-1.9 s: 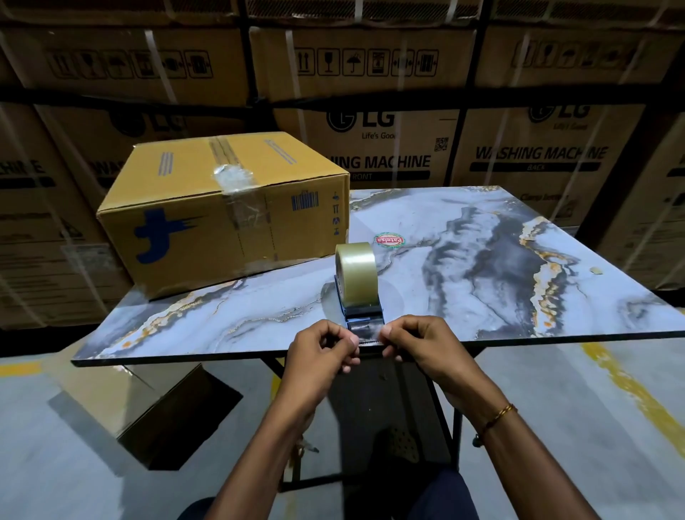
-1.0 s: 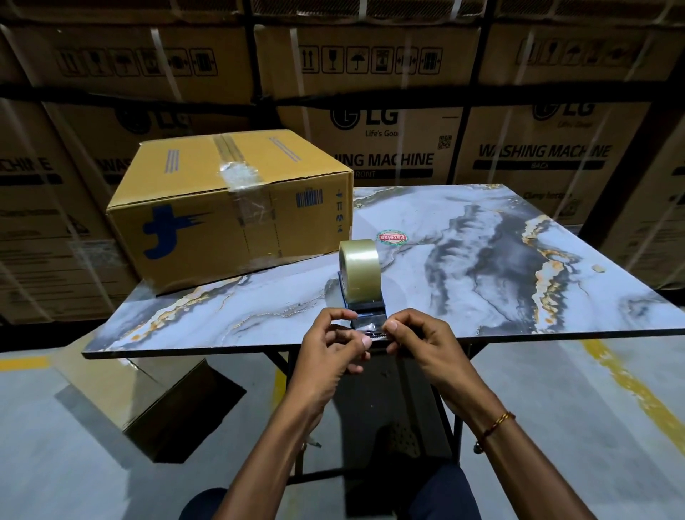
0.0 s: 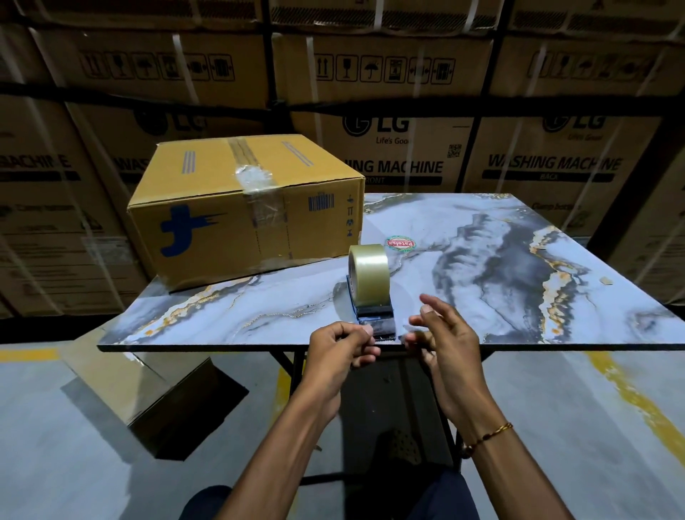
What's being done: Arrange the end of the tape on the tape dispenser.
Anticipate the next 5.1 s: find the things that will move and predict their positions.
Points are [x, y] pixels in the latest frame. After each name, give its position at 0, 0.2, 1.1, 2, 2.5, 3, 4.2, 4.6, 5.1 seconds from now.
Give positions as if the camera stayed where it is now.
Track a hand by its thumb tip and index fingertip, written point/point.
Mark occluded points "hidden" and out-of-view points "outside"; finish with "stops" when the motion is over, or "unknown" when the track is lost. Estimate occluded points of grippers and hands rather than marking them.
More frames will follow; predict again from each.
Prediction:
left hand: [372, 330]/[372, 336] [371, 327]/[371, 336] [374, 329]/[371, 336] [372, 326]/[372, 338] [343, 338]/[348, 338] [385, 314]/[390, 340] [377, 334]/[381, 346] [377, 337]/[383, 348] [384, 310]/[390, 343]
right hand: [421, 309]/[415, 300] [405, 323]/[403, 329] [398, 334]/[397, 338] [392, 331]/[412, 320] [397, 331]/[416, 316] [395, 330]/[414, 316] [379, 329]/[398, 315] [393, 334]/[397, 318] [395, 332]/[397, 321]

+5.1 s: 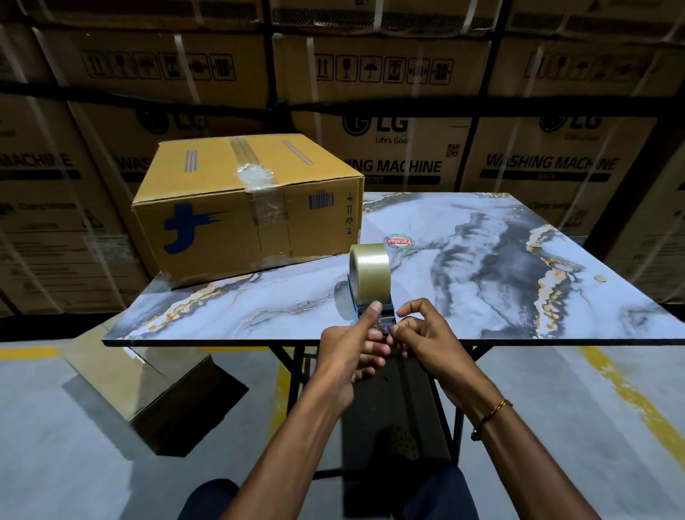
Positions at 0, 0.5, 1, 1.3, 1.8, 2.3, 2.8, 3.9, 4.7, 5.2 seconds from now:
blue tape dispenser with clear tape roll: [371, 285] [373, 286] [373, 288] [372, 288] [372, 289] [371, 289] [359, 291] [440, 281] [527, 255] [534, 238]
left hand: [382, 305]/[388, 338] [381, 331]/[384, 338] [378, 327]/[376, 344] [372, 336]/[379, 344] [344, 310]/[345, 328] [363, 290]/[357, 287] [366, 299]/[350, 298] [430, 267]/[419, 270] [526, 240]/[509, 257] [516, 228]/[505, 245]
right hand: [393, 327]/[395, 316] [392, 333]/[395, 318] [391, 332]/[395, 320] [393, 335]/[395, 321] [417, 296]/[421, 318] [381, 295]/[377, 286] [378, 300]/[370, 281] [461, 277]/[460, 272] [553, 248]/[544, 259] [561, 225]/[566, 227]

